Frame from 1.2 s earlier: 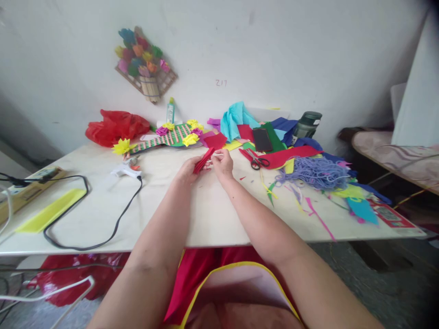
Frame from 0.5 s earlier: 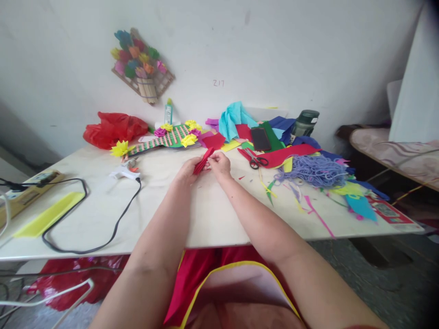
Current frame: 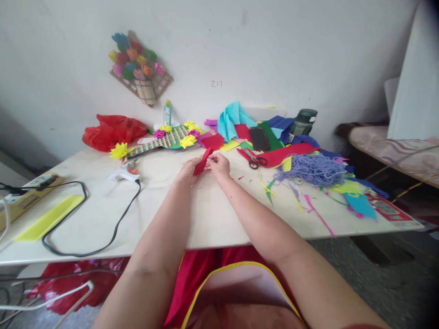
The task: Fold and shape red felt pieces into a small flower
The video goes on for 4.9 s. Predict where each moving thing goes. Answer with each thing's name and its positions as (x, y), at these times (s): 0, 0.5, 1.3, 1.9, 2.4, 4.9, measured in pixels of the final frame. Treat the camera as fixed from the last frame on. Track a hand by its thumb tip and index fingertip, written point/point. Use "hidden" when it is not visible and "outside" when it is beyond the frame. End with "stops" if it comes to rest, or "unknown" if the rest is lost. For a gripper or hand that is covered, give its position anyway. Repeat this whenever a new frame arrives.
folded red felt strip: (203, 162) (204, 163) (206, 162) (207, 162) (203, 162) (228, 153)
left hand: (202, 159)/(207, 160) (205, 157)/(206, 161) (209, 156)/(208, 162) (210, 156)/(208, 162) (205, 158)/(206, 161) (230, 152)/(226, 157)
right hand: (208, 159)/(208, 159) (209, 158)/(208, 159) (209, 158)/(211, 159) (209, 158)/(212, 159) (208, 151)/(211, 160) (239, 143)/(235, 151)

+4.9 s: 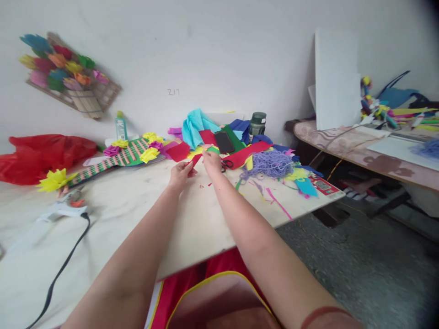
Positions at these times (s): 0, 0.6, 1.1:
folded red felt strip: (194, 163) (198, 162) (216, 159)
left hand: (195, 161)/(193, 167) (199, 162)/(196, 167) (218, 157)/(218, 159)
right hand: (203, 151)/(202, 159) (222, 160)/(222, 159) (232, 154)/(230, 152)

